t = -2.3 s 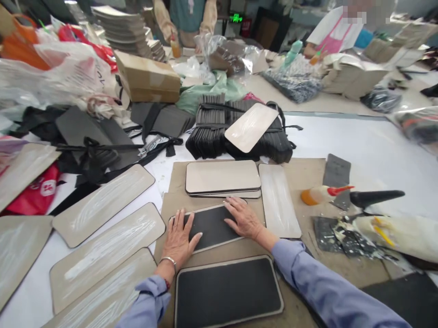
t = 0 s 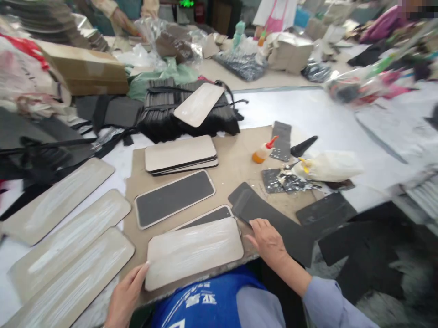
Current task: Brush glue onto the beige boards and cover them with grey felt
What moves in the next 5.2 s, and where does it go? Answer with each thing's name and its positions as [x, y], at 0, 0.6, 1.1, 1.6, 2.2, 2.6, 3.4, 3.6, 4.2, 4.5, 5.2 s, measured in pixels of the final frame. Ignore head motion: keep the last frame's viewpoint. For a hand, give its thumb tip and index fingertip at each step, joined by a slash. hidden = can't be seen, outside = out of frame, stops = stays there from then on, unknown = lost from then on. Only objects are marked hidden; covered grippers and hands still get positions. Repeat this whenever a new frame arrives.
dark grey felt sheet: [274, 223] [278, 215] [280, 220] [238, 296] [176, 303] [188, 261] [194, 253] [193, 255] [191, 253] [192, 252] [196, 253]
right hand: [247, 235]/[248, 232] [256, 229]/[255, 224] [263, 222]/[265, 223] [225, 284]/[216, 270] [237, 279]/[232, 280] [232, 236]/[239, 244] [231, 231]/[238, 237] stops

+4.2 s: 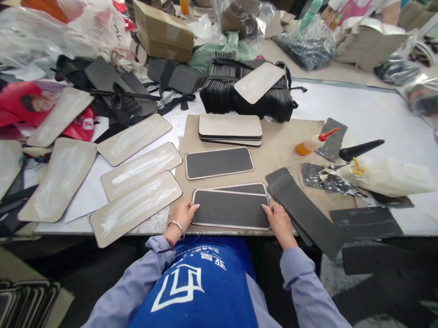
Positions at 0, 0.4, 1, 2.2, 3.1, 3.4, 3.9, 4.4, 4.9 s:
left hand: [197, 205]/[193, 212] [197, 205]/[193, 212] [197, 205]/[193, 212] [236, 220]/[237, 201] unknown
right hand: [264, 206]/[269, 212] [264, 206]/[270, 213] [264, 206]/[269, 213] [270, 201]/[273, 205] [264, 207]/[266, 198] [283, 220]/[280, 221] [268, 218]/[271, 228] [268, 220]/[267, 227] [271, 219]/[270, 225]

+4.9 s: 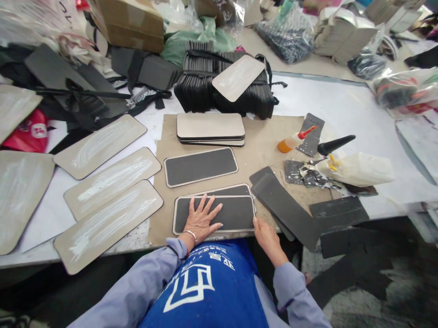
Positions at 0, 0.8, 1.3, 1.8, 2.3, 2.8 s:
glued beige board: [214, 215] [214, 215] [214, 215] [217, 214] [214, 217] [209, 193]
dark grey felt sheet: [214, 215] [214, 215] [214, 215] [217, 214] [214, 217] [209, 193]
left hand: [222, 225]/[222, 206] [221, 224]/[221, 204] [204, 215]/[197, 195] [179, 212]/[175, 201] [175, 215]/[175, 216] [167, 190]/[168, 192]
right hand: [257, 220]/[256, 225] [233, 201]/[236, 188] [236, 201]/[238, 188] [249, 199]/[252, 189] [253, 212]/[259, 213] [248, 186]/[250, 190]

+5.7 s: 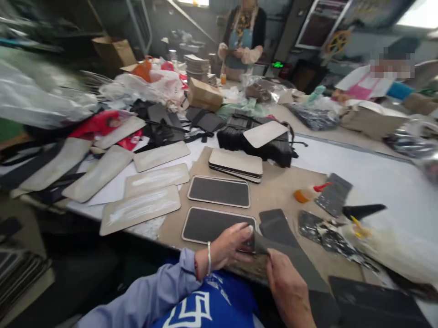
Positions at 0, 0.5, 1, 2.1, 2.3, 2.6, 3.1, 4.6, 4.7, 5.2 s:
glued beige board: [140, 210] [140, 210] [140, 210] [140, 210] [140, 210] [140, 210] [140, 210] [143, 209] [143, 209] [172, 200]
dark grey felt sheet: [287, 260] [194, 248] [130, 235] [135, 216] [141, 206] [146, 206] [148, 207] [145, 209] [144, 209] [172, 201]
left hand: [253, 236]/[255, 232] [173, 240]/[183, 236] [88, 224]/[105, 221] [92, 221]/[97, 225] [103, 215]/[104, 220] [109, 215]/[107, 220] [110, 218]/[107, 221] [108, 217]/[105, 222] [106, 216]/[104, 222] [139, 197]/[136, 201]

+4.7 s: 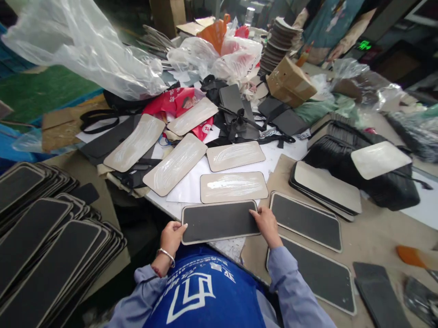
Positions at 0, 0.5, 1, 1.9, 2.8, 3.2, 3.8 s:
glued beige board: [220, 221] [262, 226] [306, 219] stops
dark grey felt sheet: [220, 221] [259, 226] [303, 219] stops
left hand: [187, 224]/[182, 227] [229, 216]/[221, 217] [273, 203]/[271, 203] [272, 205]/[270, 204] [297, 213]/[291, 198] [204, 192]/[201, 187] [199, 190]/[200, 190]
right hand: [252, 210]/[256, 214] [301, 225]/[306, 234] [335, 227]/[343, 236] [344, 230]/[342, 233] [319, 221]/[322, 211] [273, 188]/[270, 186] [266, 183]/[264, 187]

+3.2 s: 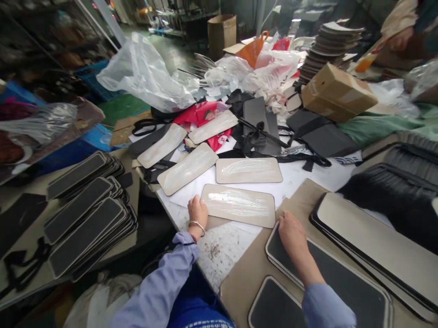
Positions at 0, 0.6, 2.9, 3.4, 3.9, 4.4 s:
glued beige board: [237, 205] [234, 204] hidden hidden [317, 273] [317, 273]
right hand: [281, 217]/[280, 214] [273, 209]/[272, 213] unknown

